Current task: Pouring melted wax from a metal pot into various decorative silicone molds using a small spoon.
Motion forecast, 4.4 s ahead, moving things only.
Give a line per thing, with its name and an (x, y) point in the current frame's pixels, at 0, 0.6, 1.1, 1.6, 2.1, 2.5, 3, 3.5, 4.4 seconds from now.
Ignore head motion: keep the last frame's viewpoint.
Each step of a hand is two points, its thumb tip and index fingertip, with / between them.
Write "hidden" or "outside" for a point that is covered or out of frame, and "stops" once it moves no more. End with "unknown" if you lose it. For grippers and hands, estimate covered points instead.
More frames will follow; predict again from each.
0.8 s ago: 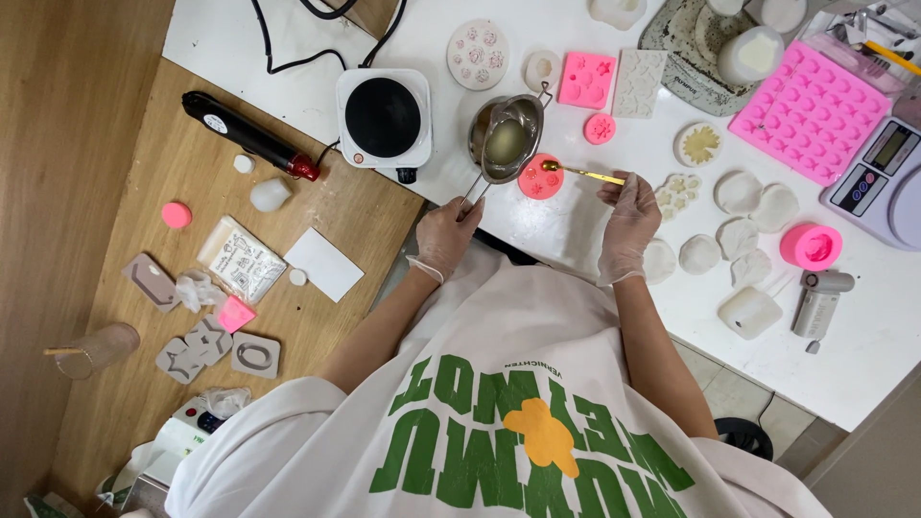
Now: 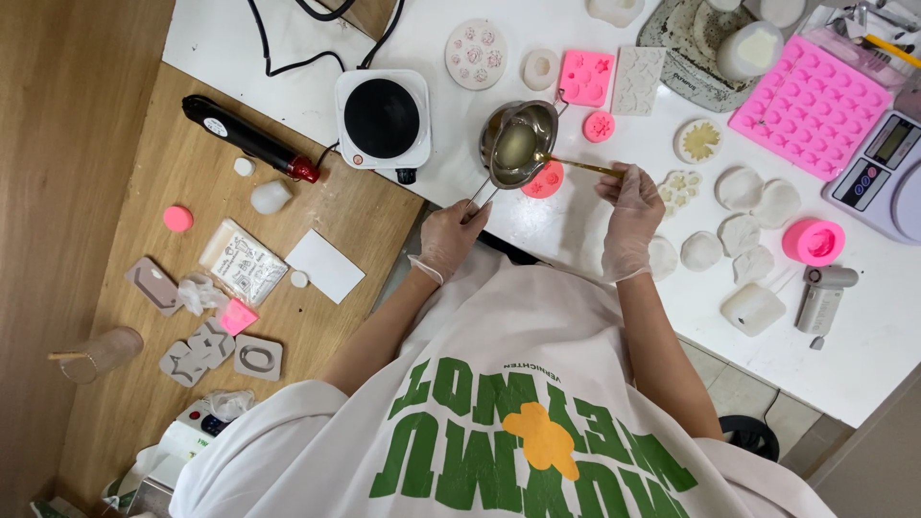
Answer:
metal melting pot with handle: (522, 144) (541, 158) (520, 146) (522, 149) (524, 151) (538, 162) (525, 153) (522, 152) (527, 158)
small gold spoon: (576, 164) (574, 176) (588, 183) (585, 180) (581, 180) (574, 170) (583, 179) (588, 181) (577, 170)
right hand: (632, 167)/(616, 167) (627, 176)/(610, 177) (646, 186)/(629, 188) (631, 188)/(614, 186) (633, 187)/(613, 184) (614, 168)/(598, 168) (640, 182)/(624, 186) (637, 185)/(621, 184) (631, 175)/(614, 172)

